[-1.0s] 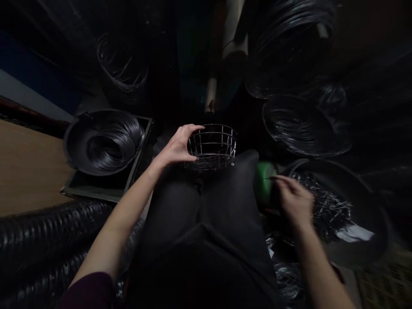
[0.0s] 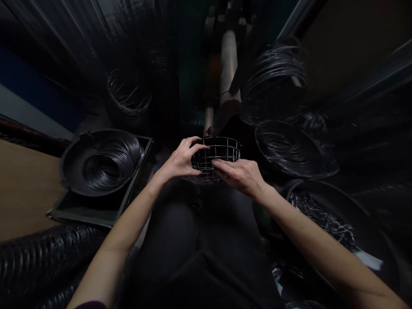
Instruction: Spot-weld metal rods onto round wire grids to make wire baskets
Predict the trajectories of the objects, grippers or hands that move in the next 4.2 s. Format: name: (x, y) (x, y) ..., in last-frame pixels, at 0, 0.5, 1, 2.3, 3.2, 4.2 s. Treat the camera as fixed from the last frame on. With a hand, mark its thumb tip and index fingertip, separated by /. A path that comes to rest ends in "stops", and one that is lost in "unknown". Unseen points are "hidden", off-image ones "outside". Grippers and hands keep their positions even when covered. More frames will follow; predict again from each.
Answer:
round wire grid basket: (216, 159) (213, 152) (212, 153) (195, 153) (214, 160) (211, 149)
left hand: (199, 172)/(207, 149) (200, 163)/(207, 139) (201, 156)/(205, 133) (187, 162)/(178, 137) (205, 171)/(206, 150) (205, 152)/(202, 129)
right hand: (217, 168)/(211, 162) (217, 158)/(212, 153) (223, 152)/(221, 150) (226, 189)/(223, 178) (218, 168)/(212, 161) (222, 148)/(221, 148)

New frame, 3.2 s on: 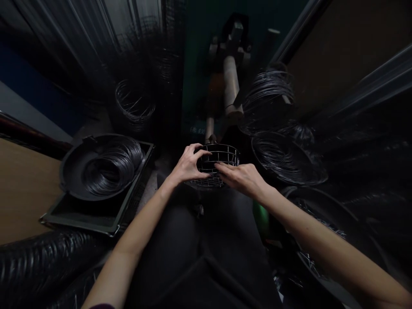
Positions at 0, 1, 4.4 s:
round wire grid basket: (216, 165) (214, 155) (204, 207)
left hand: (208, 175)/(210, 155) (208, 157)/(206, 136) (164, 204)/(165, 194)
right hand: (221, 172)/(215, 166) (224, 154)/(223, 154) (229, 197)/(230, 193)

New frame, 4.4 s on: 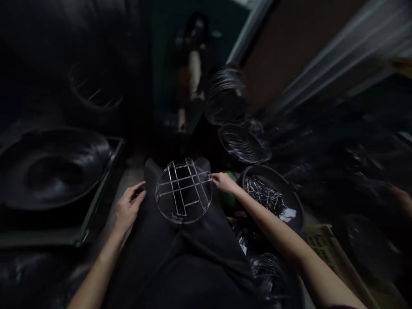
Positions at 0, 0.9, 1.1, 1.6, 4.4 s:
round wire grid basket: (184, 191) (190, 187) (198, 183) (191, 186) (187, 185)
thin wire rings: hidden (232, 127) (206, 163) (192, 186) (186, 184)
left hand: (145, 192)/(145, 184) (167, 159)/(168, 155) (194, 156)/(195, 155) (166, 183)/(163, 173) (42, 171)/(46, 171)
right hand: (205, 179)/(206, 176) (245, 108)/(243, 112) (211, 137)/(208, 136) (203, 161)/(197, 158) (194, 208)/(188, 211)

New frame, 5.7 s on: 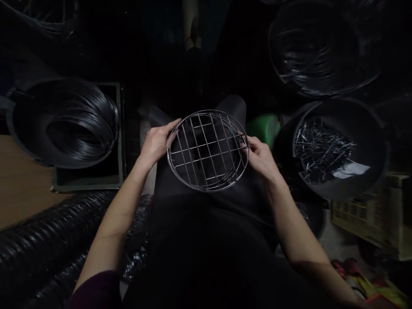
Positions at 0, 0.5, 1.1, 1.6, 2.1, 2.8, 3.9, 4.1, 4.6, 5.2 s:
round wire grid basket: (208, 150) (213, 148) (212, 143) (209, 151) (208, 151) (209, 151) hidden hidden (213, 133) (213, 122)
thin wire rings: (208, 150) (213, 148) (212, 143) (209, 151) (208, 151) (209, 151) hidden hidden hidden hidden
right hand: (237, 143)/(234, 134) (239, 162)/(238, 153) (218, 181)/(236, 154) (247, 149)/(243, 138) (241, 151)/(239, 137) (220, 186)/(239, 160) (306, 130)/(310, 125) (312, 127)/(307, 129) (321, 129)/(316, 134) (223, 134)/(219, 134)

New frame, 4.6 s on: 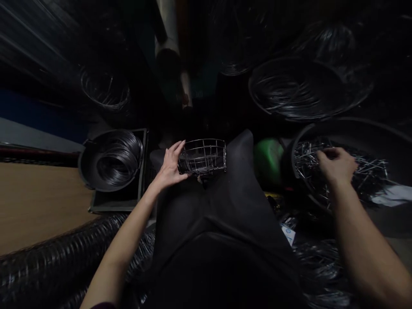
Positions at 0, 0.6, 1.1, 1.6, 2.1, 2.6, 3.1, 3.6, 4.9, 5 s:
round wire grid basket: (203, 158) (198, 150) (189, 129) (187, 121) (186, 121) (180, 118) (180, 112) (179, 114) (187, 131) (189, 132)
short metal rod: hidden (201, 156) (188, 131) hidden hidden hidden hidden hidden hidden hidden
left hand: (192, 174)/(183, 141) (190, 165)/(190, 139) (181, 149)/(177, 121) (182, 139)/(176, 112) (179, 135)/(174, 107) (176, 126)/(162, 91) (173, 117)/(159, 81) (169, 125)/(144, 95) (184, 146)/(180, 124) (184, 145)/(179, 123)
right hand: (313, 149)/(314, 154) (203, 158)/(204, 159) (196, 140)/(188, 137) (199, 129)/(189, 128) (196, 125)/(187, 124) (190, 112)/(196, 114) (189, 103)/(192, 102) (227, 105)/(220, 108) (192, 147)/(189, 132) (199, 144)/(190, 133)

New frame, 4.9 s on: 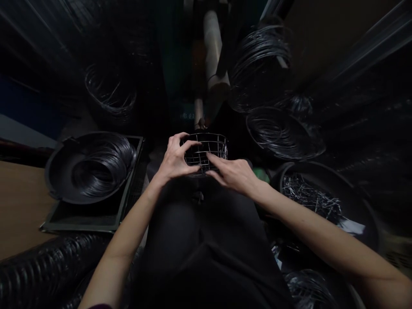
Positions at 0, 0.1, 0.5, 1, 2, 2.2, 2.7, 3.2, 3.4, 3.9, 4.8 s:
round wire grid basket: (205, 154) (206, 154) (208, 148) (205, 146) (198, 133) (205, 127) (197, 126) (191, 125) (191, 126) (198, 149) (206, 158)
left hand: (199, 167)/(200, 145) (199, 166)/(200, 144) (199, 158)/(198, 137) (198, 154)/(197, 131) (197, 131)/(192, 109) (196, 133)/(186, 100) unknown
right hand: (209, 170)/(206, 155) (215, 168)/(206, 155) (216, 157)/(205, 151) (212, 151)/(203, 145) (210, 128)/(212, 128) (248, 131)/(247, 128) (291, 180)/(294, 181) (310, 183)/(306, 179) (290, 184)/(287, 180) (303, 171)/(301, 166) (212, 171)/(207, 162)

